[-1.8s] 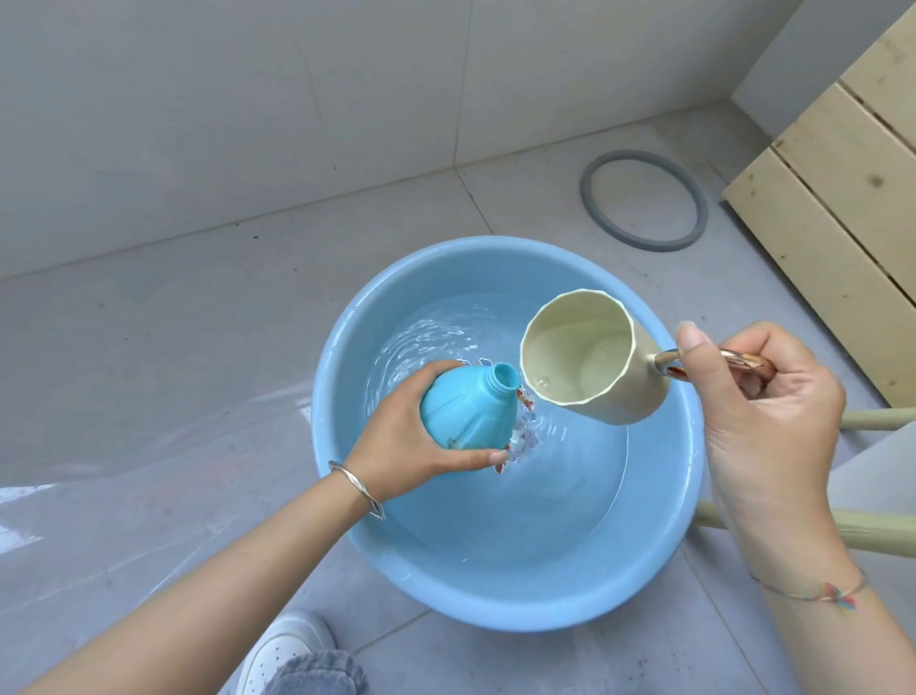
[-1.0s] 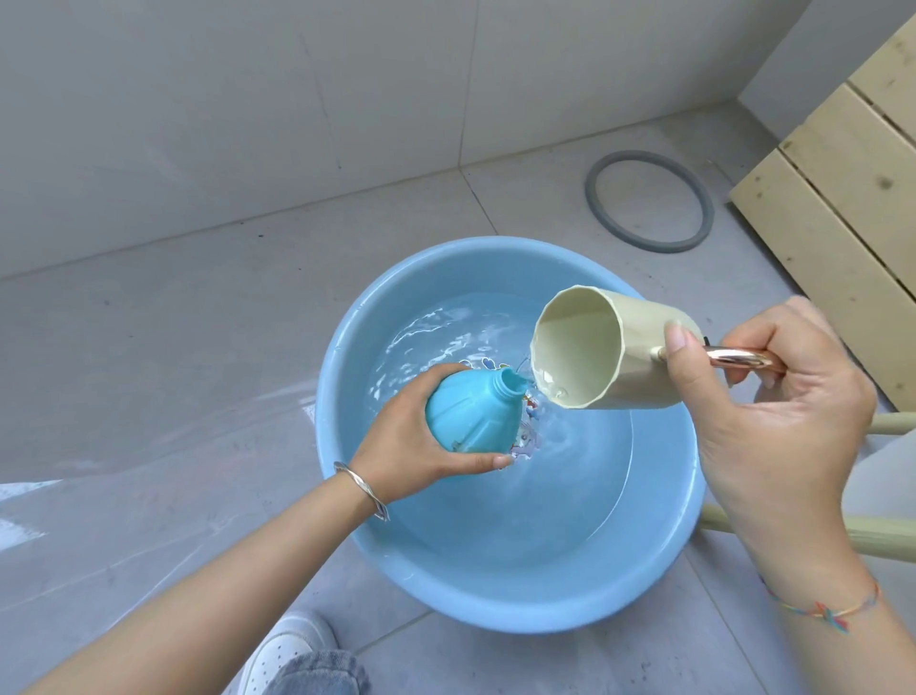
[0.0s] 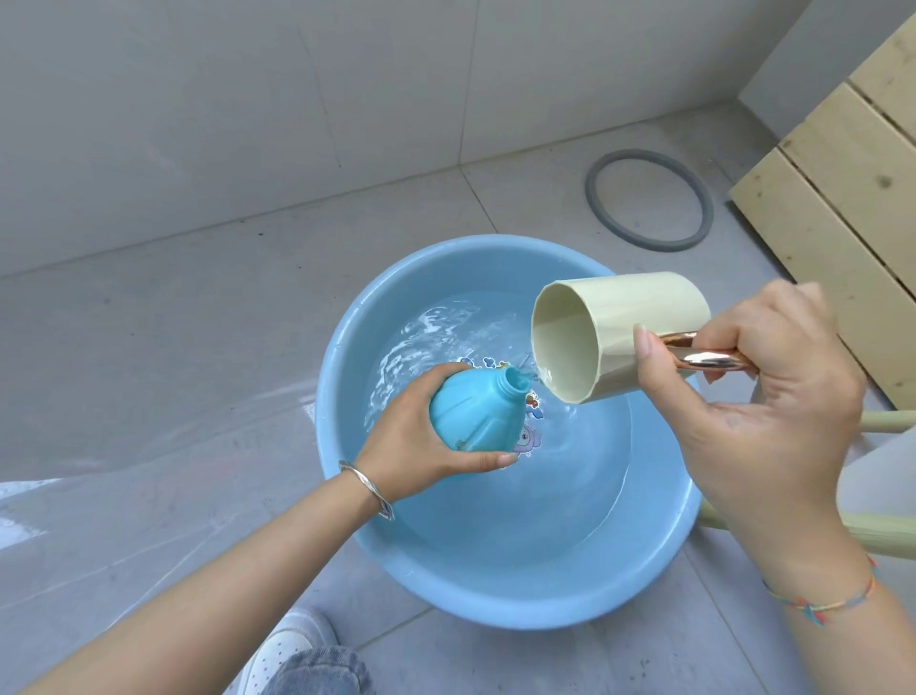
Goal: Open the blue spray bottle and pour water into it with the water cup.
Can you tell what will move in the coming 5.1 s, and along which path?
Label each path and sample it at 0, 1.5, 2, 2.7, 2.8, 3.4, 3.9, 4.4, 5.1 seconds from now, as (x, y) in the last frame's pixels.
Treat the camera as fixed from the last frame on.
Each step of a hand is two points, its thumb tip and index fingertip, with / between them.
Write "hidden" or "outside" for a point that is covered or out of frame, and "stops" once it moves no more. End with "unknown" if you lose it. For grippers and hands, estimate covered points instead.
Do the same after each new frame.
cream cup with metal ring handle: (618, 337) (579, 416) (572, 436) (562, 434) (570, 421) (604, 362) (609, 357) (608, 352) (598, 346)
right hand: (650, 322)/(686, 365) (605, 375)/(638, 414) (582, 399)/(620, 428) (579, 397)/(618, 430) (602, 385)/(636, 424) (690, 329)/(732, 390) (653, 335)/(699, 387) (639, 334)/(684, 380) (610, 343)/(659, 387)

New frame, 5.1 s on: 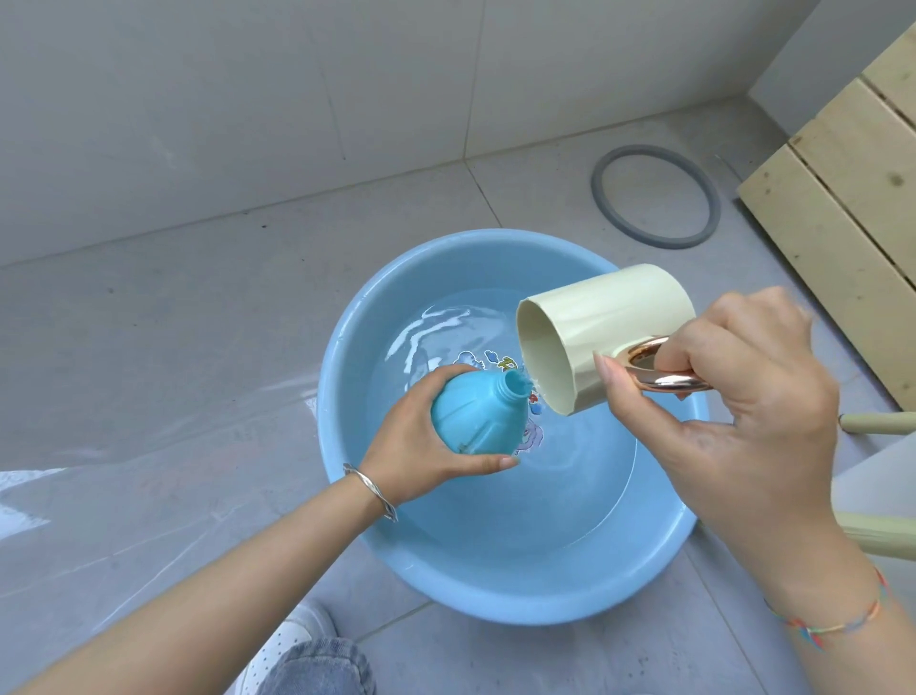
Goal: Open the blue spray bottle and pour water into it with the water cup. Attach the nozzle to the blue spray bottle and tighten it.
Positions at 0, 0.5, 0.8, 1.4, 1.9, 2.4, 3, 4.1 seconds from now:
blue spray bottle body: (481, 413) (479, 413) (482, 402) (850, 219) hidden hidden hidden hidden
cream cup with metal ring handle: (604, 338) (609, 336) (633, 338) hidden hidden hidden hidden hidden
left hand: (517, 463)/(484, 376) (517, 461)/(484, 375) (524, 454)/(489, 364) outside/(844, 89) unknown
right hand: (615, 338)/(665, 383) (663, 324)/(699, 379) (757, 328)/(766, 383) unknown

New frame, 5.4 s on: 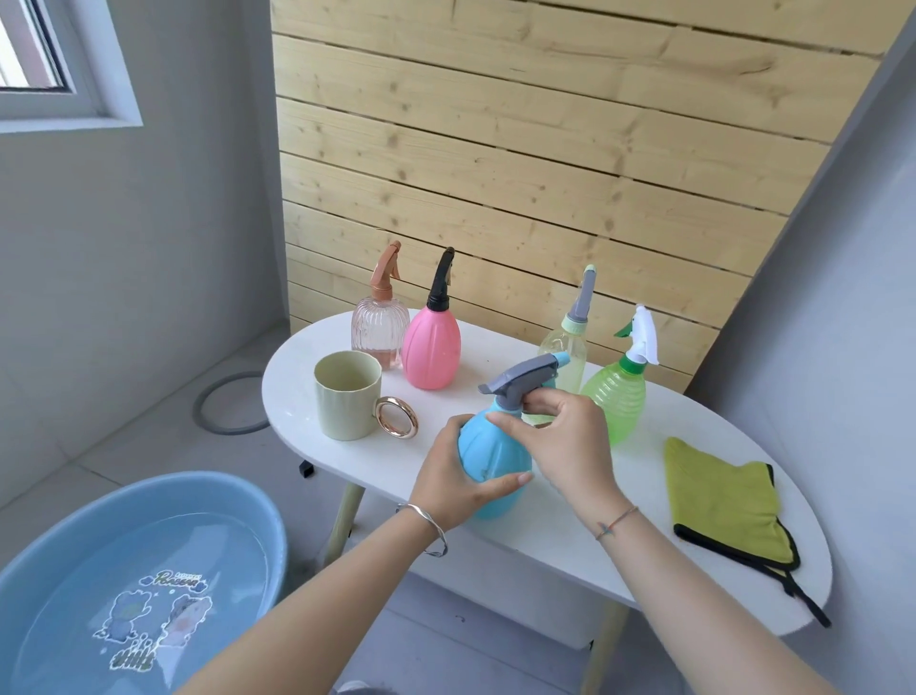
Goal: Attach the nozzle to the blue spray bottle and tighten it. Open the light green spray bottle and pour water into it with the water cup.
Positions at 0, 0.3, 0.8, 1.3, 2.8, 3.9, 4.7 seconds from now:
blue spray bottle body: (492, 461) (498, 465) (506, 471) (503, 472) (490, 467) (475, 317) (472, 317)
gray and blue spray nozzle: (521, 380) (527, 383) (528, 393) (501, 388) (502, 376) (507, 278) (498, 279)
left hand: (530, 475)/(488, 420) (530, 475)/(485, 422) (531, 476)/(486, 422) (530, 475)/(488, 418) (509, 481)/(494, 426) (447, 329)/(419, 294) (449, 340)/(433, 306)
right hand: (490, 411)/(504, 399) (538, 399)/(565, 379) (552, 387)/(540, 377) (512, 387)/(514, 371) (497, 412)/(482, 395) (494, 317)/(499, 301) (488, 315)/(496, 308)

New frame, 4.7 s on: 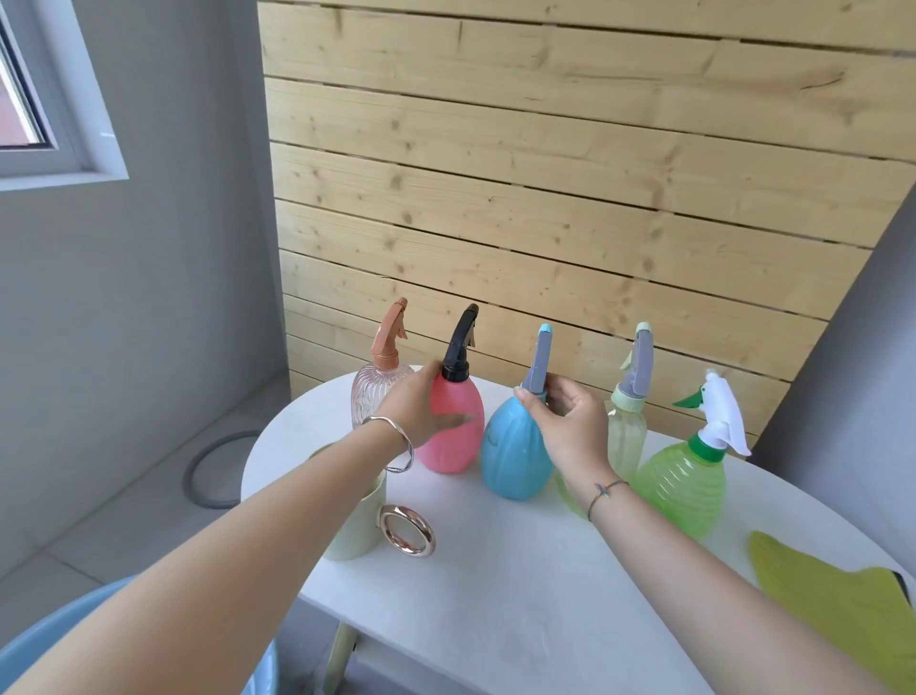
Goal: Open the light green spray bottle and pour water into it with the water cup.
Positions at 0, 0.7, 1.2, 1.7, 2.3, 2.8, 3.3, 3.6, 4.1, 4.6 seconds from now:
blue spray bottle body: (517, 449) (528, 448) (525, 432) stops
light green translucent bottle body: (613, 451) (604, 462) (615, 475) (663, 577) (665, 641) (644, 632) (647, 617) (658, 617) (552, 644) (544, 639)
gray and pale green spray nozzle: (638, 364) (636, 363) (657, 365) (714, 332) (719, 325) (717, 316) (761, 315) (699, 294) outside (591, 456)
left hand: (469, 415)/(448, 372) (539, 464)/(513, 382) (545, 435)/(504, 382) (713, 554)/(647, 466) (733, 506)/(661, 461) (675, 487)/(634, 473) (654, 467)/(602, 404) (693, 462)/(637, 472) (605, 518)/(585, 503) (589, 538)/(567, 495)
right hand: (516, 387)/(526, 375) (586, 419)/(629, 384) (610, 416)/(635, 394) (697, 381)/(651, 392) (734, 384)/(643, 375) (728, 370)/(630, 375) (750, 368)/(641, 358) (667, 363)/(638, 350) outside (625, 483)/(606, 494)

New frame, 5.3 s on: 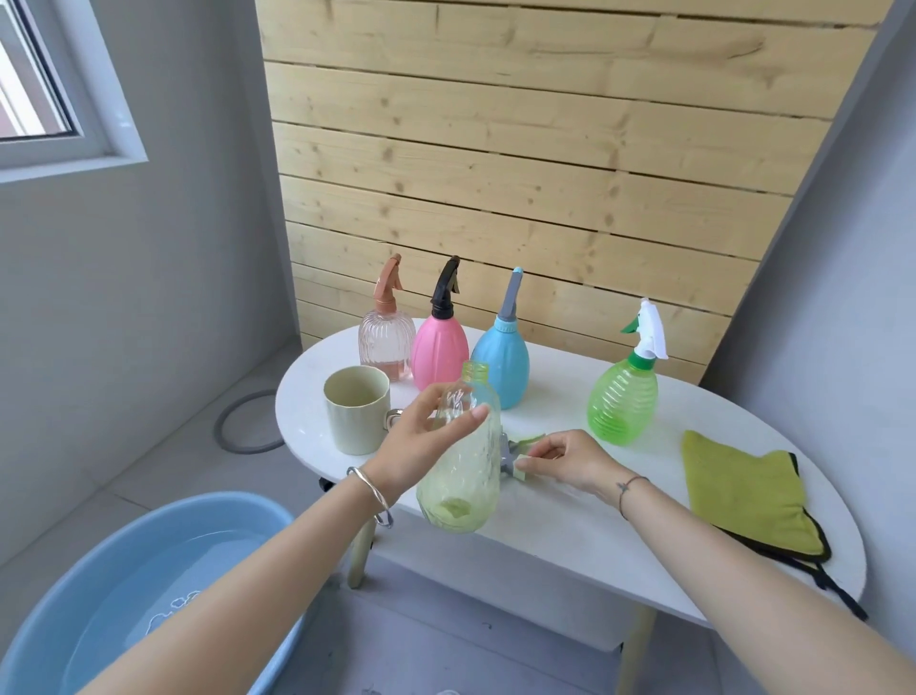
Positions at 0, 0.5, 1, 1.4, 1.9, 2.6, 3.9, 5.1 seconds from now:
cream cup with metal ring handle: (358, 408) (358, 408) (290, 397) (118, 491) (198, 569) (208, 591) (128, 561) (122, 551)
light green translucent bottle body: (462, 454) (362, 466) (93, 571) (49, 610) (86, 631) (104, 644) (125, 634) (126, 638)
left hand: (492, 410)/(480, 388) (380, 422)/(370, 405) (114, 524)/(124, 498) (81, 569)/(62, 550) (106, 603)/(93, 596) (132, 622)/(109, 614) (157, 632)/(131, 609) (158, 626)/(140, 607)
right hand: (514, 463)/(527, 464) (427, 409)/(430, 411) (358, 396)/(351, 420) (183, 452)/(195, 476) (201, 544)/(231, 546) (220, 573)/(241, 571) (162, 540)/(192, 533) (149, 539)/(181, 538)

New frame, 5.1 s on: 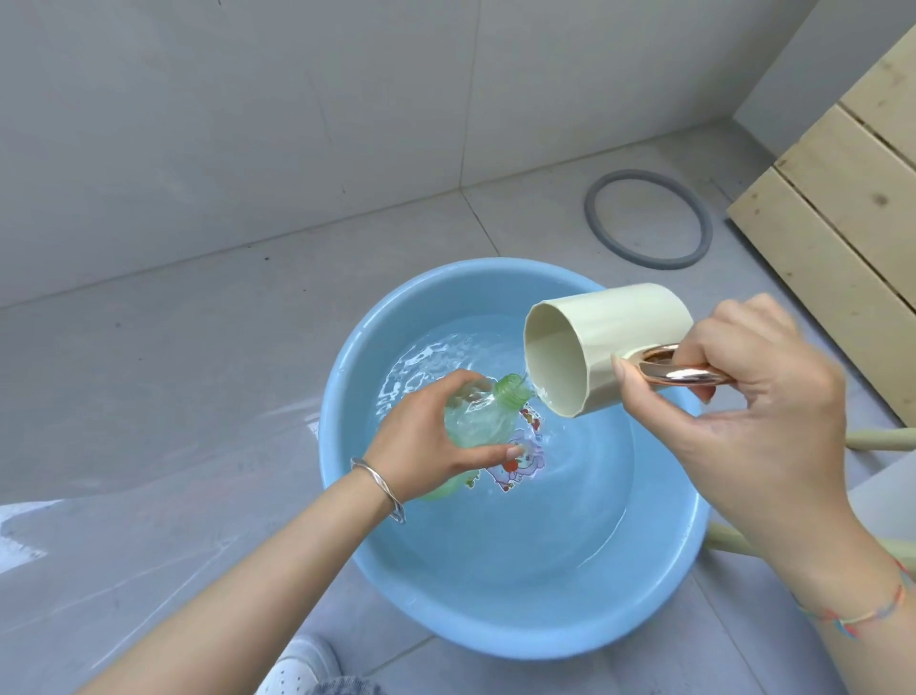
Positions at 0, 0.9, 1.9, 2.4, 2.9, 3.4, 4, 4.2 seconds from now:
cream cup with metal ring handle: (605, 348) (604, 335) (577, 450) (590, 411) (599, 384) (603, 377) (614, 367) (614, 365)
light green translucent bottle body: (475, 426) (470, 430) (456, 431) (464, 433) (475, 435) stops
left hand: (523, 454)/(495, 391) (522, 449)/(492, 387) (508, 436)/(479, 381) (513, 443)/(485, 388) (530, 459)/(492, 402) (530, 461)/(493, 400) (522, 456)/(490, 399) (523, 456)/(489, 401)
right hand: (630, 348)/(686, 393) (638, 337)/(693, 388) (580, 435)/(621, 453) (645, 397)/(675, 433) (678, 376)/(713, 418) (659, 372)/(727, 420) (655, 361)/(725, 408) (653, 360)/(713, 405)

